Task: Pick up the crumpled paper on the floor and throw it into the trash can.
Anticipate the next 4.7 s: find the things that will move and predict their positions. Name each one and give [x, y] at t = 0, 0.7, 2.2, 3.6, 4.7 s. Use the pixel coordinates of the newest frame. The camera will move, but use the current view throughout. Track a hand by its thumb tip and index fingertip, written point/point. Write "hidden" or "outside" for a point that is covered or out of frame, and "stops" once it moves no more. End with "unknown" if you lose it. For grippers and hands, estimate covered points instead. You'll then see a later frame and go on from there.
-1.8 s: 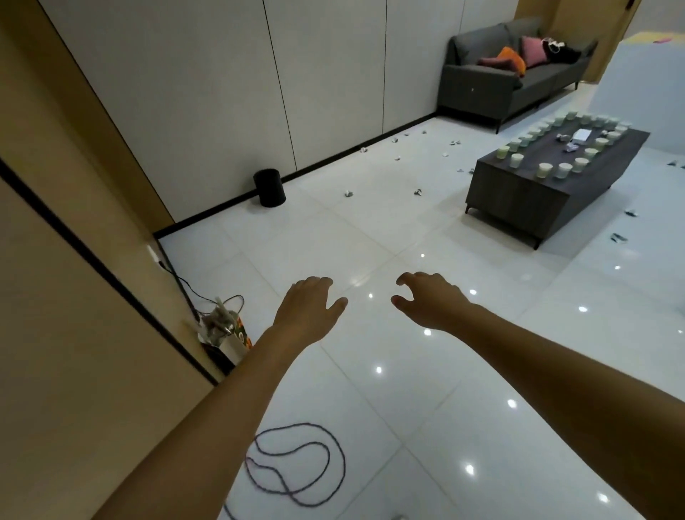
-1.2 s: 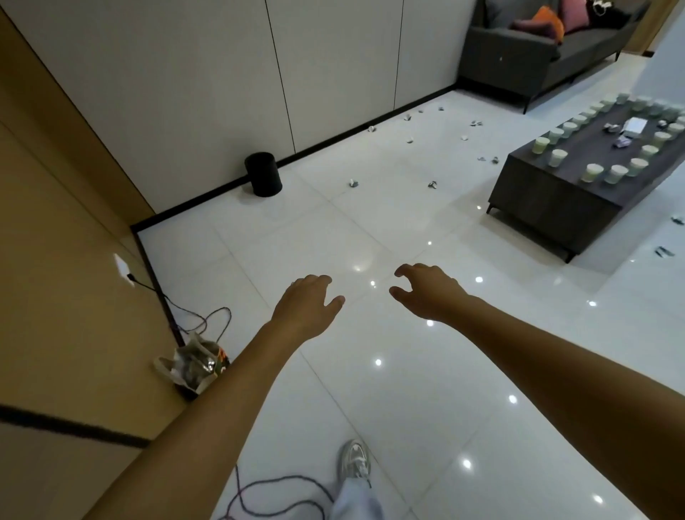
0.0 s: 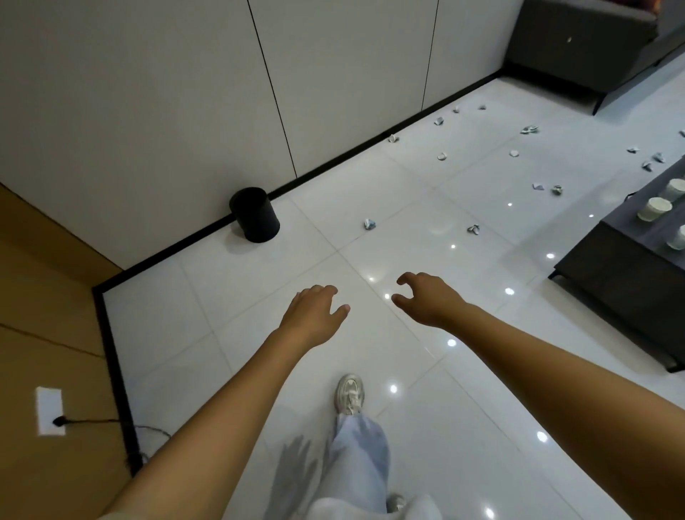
crumpled blue and white paper cup: [369, 224] [369, 224] [369, 224] [366, 204] [427, 159]
left hand: [347, 304]/[333, 288] [342, 154]/[335, 152] [343, 166]/[341, 170] [368, 193]/[365, 194] [430, 152]/[431, 151]
right hand: [393, 294]/[399, 280] [374, 161]/[380, 159] [366, 170]/[371, 169] [359, 199]/[364, 194] [443, 168]/[451, 166]

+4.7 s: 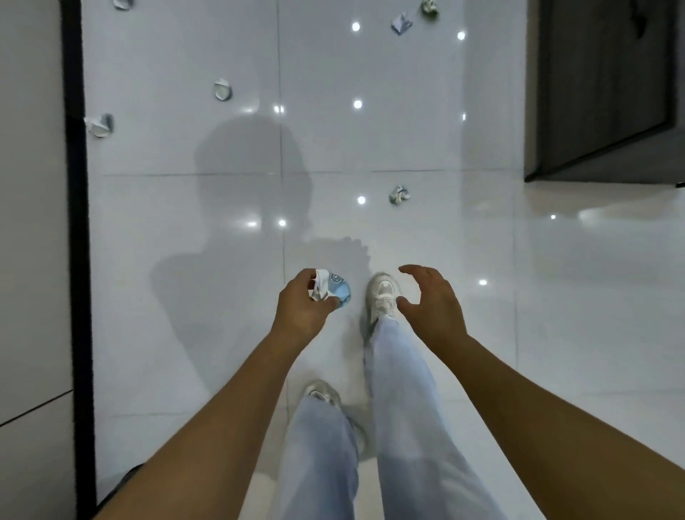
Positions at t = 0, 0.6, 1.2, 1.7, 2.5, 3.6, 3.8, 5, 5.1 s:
crumpled blue and white paper cup: [331, 287] [373, 186] [358, 168] [357, 199] [328, 142] outside outside outside outside
crumpled white patterned paper cup: [398, 195] [398, 195] [398, 195] [393, 197] [387, 82] outside outside outside outside
left hand: [340, 297]/[329, 275] [393, 164]/[389, 150] [373, 148]/[371, 138] [369, 181]/[365, 173] [350, 87]/[332, 80] outside outside outside outside
right hand: [399, 299]/[400, 268] [439, 189]/[444, 168] [404, 177]/[413, 166] [391, 202]/[392, 189] [382, 90]/[375, 64] outside outside outside outside

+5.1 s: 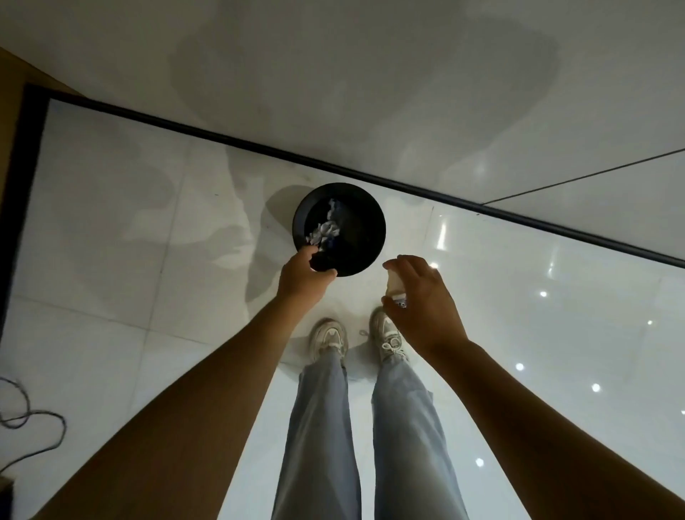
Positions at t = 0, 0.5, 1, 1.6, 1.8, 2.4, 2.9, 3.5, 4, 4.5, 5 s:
crumpled white patterned paper cup: [396, 287] [332, 230] hidden hidden hidden hidden hidden hidden hidden hidden hidden
left hand: [334, 267]/[317, 245] [300, 284]/[287, 260] [410, 323]/[404, 289] outside outside outside outside outside outside outside outside
right hand: [385, 298]/[385, 260] [345, 255]/[349, 214] [494, 356]/[514, 316] outside outside outside outside outside outside outside outside

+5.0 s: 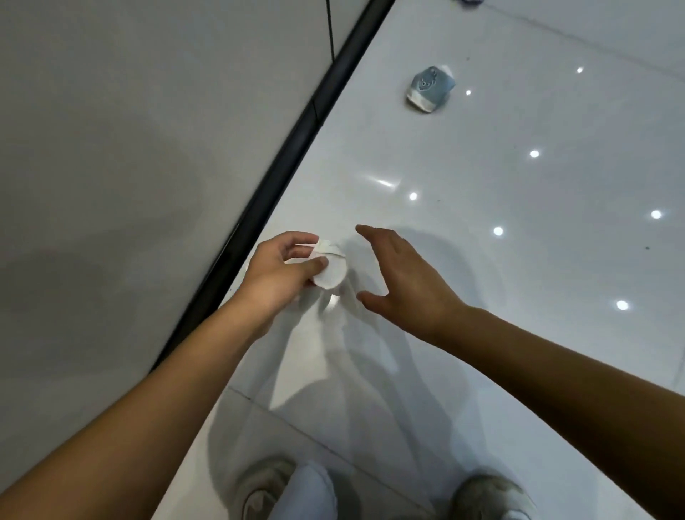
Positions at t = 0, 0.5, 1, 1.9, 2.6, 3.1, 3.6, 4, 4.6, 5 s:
flattened round white paper cup: [329, 265] [227, 315] [246, 315] hidden hidden hidden hidden hidden outside outside
crushed white paper cup with blue band: [265, 285] [260, 286] [289, 281] hidden hidden hidden hidden hidden hidden hidden
left hand: [324, 260]/[322, 241] [215, 313]/[206, 282] [232, 315]/[231, 291] unknown
right hand: [352, 291]/[356, 221] [270, 300]/[255, 256] [301, 289]/[286, 260] unknown

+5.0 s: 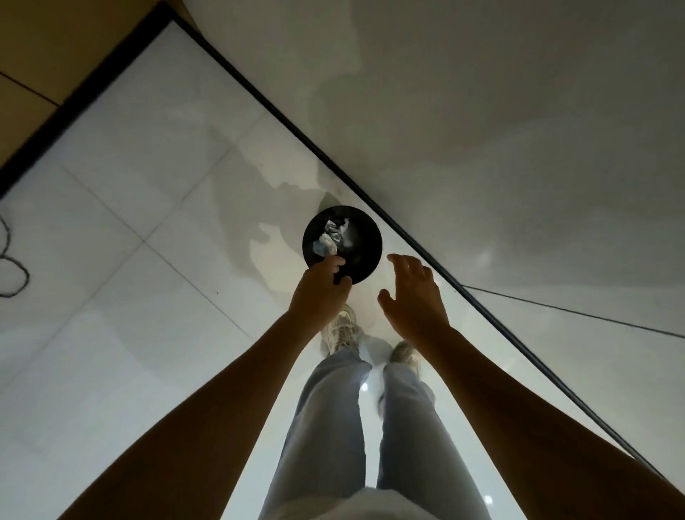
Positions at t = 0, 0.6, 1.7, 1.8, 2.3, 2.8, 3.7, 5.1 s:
left hand: [349, 274]/[344, 260] outside/[619, 519] outside outside outside outside outside outside
right hand: [382, 287]/[390, 252] outside outside outside outside outside outside outside

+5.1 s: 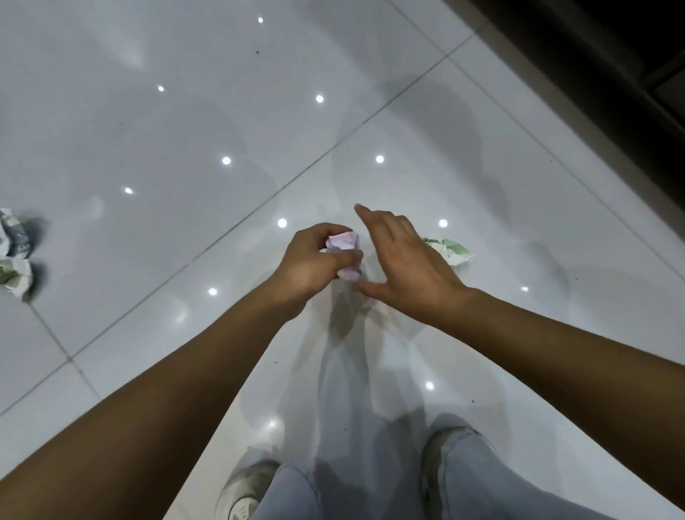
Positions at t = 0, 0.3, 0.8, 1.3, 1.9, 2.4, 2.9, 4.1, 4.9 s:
crumpled purple paper: [345, 253] [316, 252] [298, 248] hidden hidden hidden hidden hidden hidden
crumpled green and white paper cup: [449, 251] [427, 251] [403, 252] hidden hidden hidden hidden hidden hidden
left hand: [359, 254]/[357, 239] [331, 257]/[329, 232] [317, 252]/[316, 231] unknown
right hand: [352, 277]/[359, 202] [437, 267]/[424, 231] [418, 260]/[394, 235] unknown

